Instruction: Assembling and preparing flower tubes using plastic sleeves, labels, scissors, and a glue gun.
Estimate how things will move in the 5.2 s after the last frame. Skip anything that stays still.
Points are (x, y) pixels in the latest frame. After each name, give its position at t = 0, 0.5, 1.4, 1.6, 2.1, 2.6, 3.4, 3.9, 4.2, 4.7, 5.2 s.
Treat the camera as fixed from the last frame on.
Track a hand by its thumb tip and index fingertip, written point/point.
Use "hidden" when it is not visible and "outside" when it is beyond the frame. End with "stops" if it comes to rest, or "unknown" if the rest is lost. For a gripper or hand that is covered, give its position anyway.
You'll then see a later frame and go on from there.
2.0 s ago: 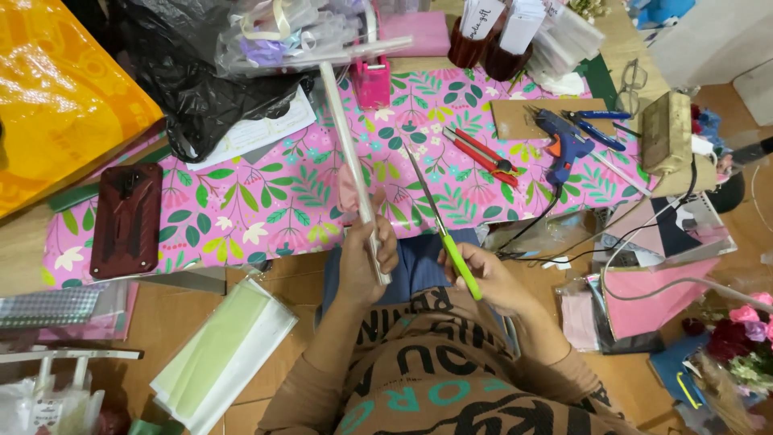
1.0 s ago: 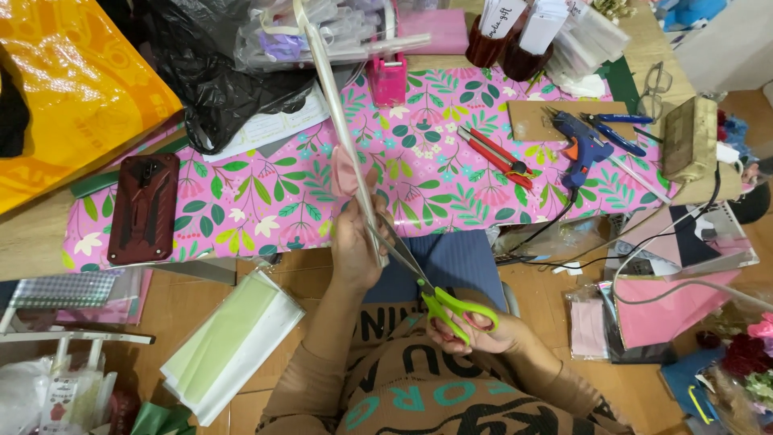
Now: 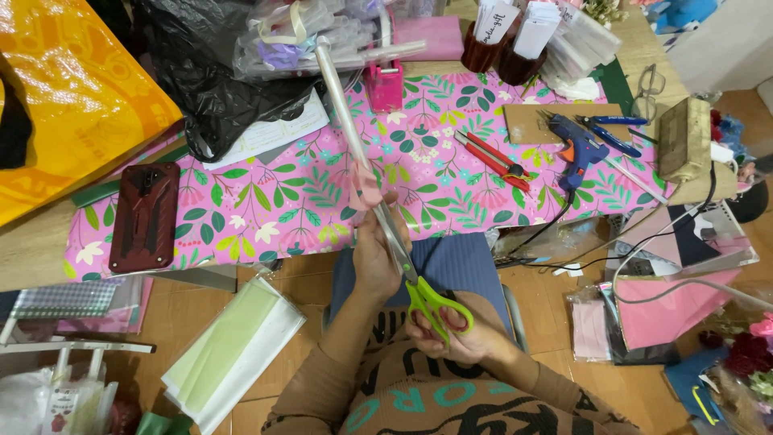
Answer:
green-handled scissors: (413, 280) (411, 277) (417, 260) (423, 254) (432, 238) (432, 233) (436, 228) (436, 224) (438, 223) (478, 185) (494, 115)
rolled clear plastic sleeve with pink ribbon: (360, 163) (362, 161) (388, 175) (395, 180) (411, 193) (411, 190) (415, 189) (419, 189) (418, 190) (374, 185) (375, 163)
left hand: (371, 207)/(399, 195) (377, 208)/(402, 199) (393, 229)/(414, 213) (395, 237)/(405, 256) (401, 242)/(416, 245) (402, 238)/(420, 224) (402, 240)/(419, 225) (403, 237)/(423, 219) (404, 241)/(422, 232) (369, 227)/(395, 250) (369, 203)/(401, 225)
right hand: (448, 308)/(430, 328) (439, 309)/(425, 322) (446, 297)/(426, 306) (451, 290)/(430, 303) (455, 272)/(436, 286) (457, 269)/(437, 283) (465, 264)/(438, 278) (465, 259)/(438, 273) (466, 258)/(439, 271) (482, 223)/(489, 221) (504, 140)/(520, 127)

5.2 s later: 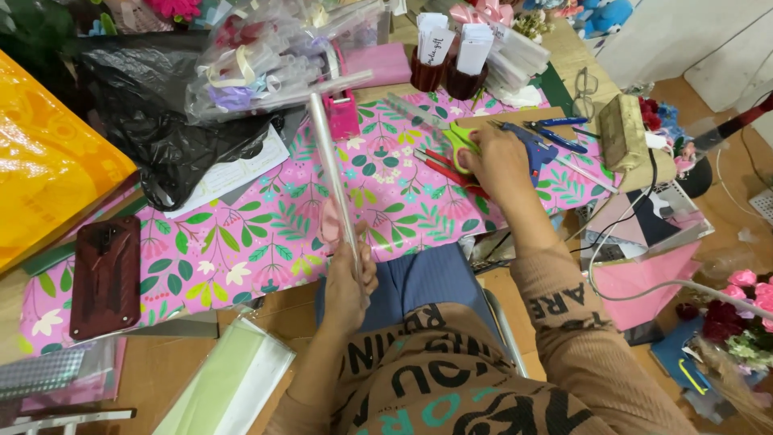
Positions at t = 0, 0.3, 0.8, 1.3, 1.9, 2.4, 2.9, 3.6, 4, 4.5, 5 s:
rolled clear plastic sleeve with pink ribbon: (338, 193) (354, 176) (367, 210) (355, 182) (357, 193) (369, 199) (373, 203) (366, 209) (369, 204) (370, 208) (353, 217)
red craft cutters: (448, 169) (448, 169) (448, 169) (448, 169) (448, 169) (448, 169) (447, 166) (406, 199) (375, 216) (391, 211) (391, 211)
left hand: (338, 233)/(372, 250) (341, 221)/(351, 228) (345, 224)/(354, 217) (328, 202)/(334, 189) (346, 217)/(344, 200) (346, 229)/(346, 217) (344, 236)/(350, 232) (352, 245)/(353, 241) (353, 242)/(355, 238) (346, 240)/(346, 235) (336, 253)/(341, 250)
right hand: (462, 153)/(475, 140) (454, 145)/(463, 136) (383, 204)/(385, 201) (372, 189)/(371, 181) (382, 206)/(373, 200) (391, 227)/(382, 223) (459, 185)/(461, 172) (423, 211)/(412, 199) (392, 225)/(384, 214) (414, 151)/(409, 139) (438, 33)/(453, 31)

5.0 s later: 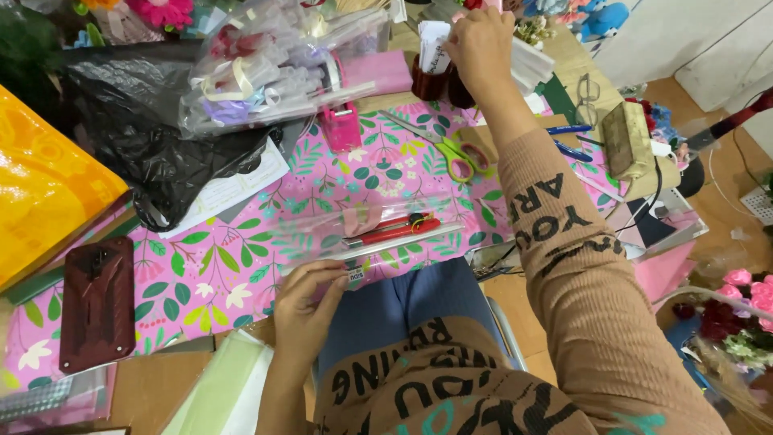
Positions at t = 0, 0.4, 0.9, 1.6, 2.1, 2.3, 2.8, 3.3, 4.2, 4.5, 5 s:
white paper label with black lettering: hidden (445, 46) (408, 251) (415, 261) (418, 255) (416, 256) (409, 255) (406, 256) (373, 246) stops
blue glue gun: (534, 160) (534, 160) (534, 160) (554, 151) (504, 250) (480, 256) (459, 255) (458, 255) (466, 258) (468, 260) (467, 265)
left hand: (344, 279)/(348, 275) (371, 269)/(377, 265) (399, 246)/(397, 228) (404, 267)/(401, 250) (407, 260)/(409, 252) (409, 258)/(411, 253) (401, 265)/(402, 249) (396, 264)/(397, 244) (361, 260)/(360, 245) (353, 258)/(353, 242) (355, 257)/(356, 243)
right hand: (441, 43)/(456, 41) (463, 25)/(465, 37) (438, 274)/(436, 258) (547, 179)/(552, 174) (506, 274)/(500, 247) (483, 279)/(480, 252) (465, 275)/(459, 255) (465, 275)/(458, 258) (472, 278)/(467, 265) (474, 279)/(469, 269) (466, 283)/(462, 267)

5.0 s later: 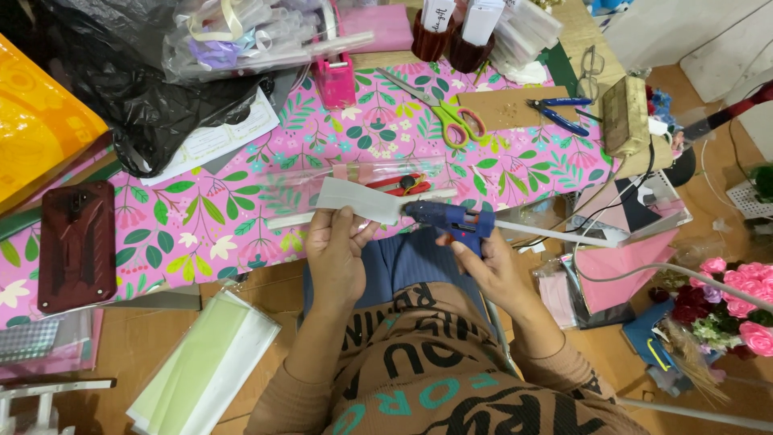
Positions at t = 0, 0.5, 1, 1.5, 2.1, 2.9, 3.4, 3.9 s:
white paper label with black lettering: (360, 202) (360, 219) (375, 214) (410, 255) (408, 266) (415, 244) (420, 231) (375, 207)
blue glue gun: (457, 224) (551, 119) (537, 119) (531, 127) stops
left hand: (345, 213)/(347, 199) (355, 231)/(349, 214) (376, 228)/(382, 228) (406, 283)/(408, 288) (407, 312)/(404, 307) (353, 255)/(394, 274) (324, 188)/(343, 183) (332, 156)/(339, 147)
right hand: (455, 244)/(452, 228) (557, 128)/(538, 141) (533, 136)/(540, 139) (417, 226)/(411, 222) (406, 251)/(400, 238) (426, 224)/(423, 220) (449, 205)/(446, 200) (400, 176)/(399, 174)

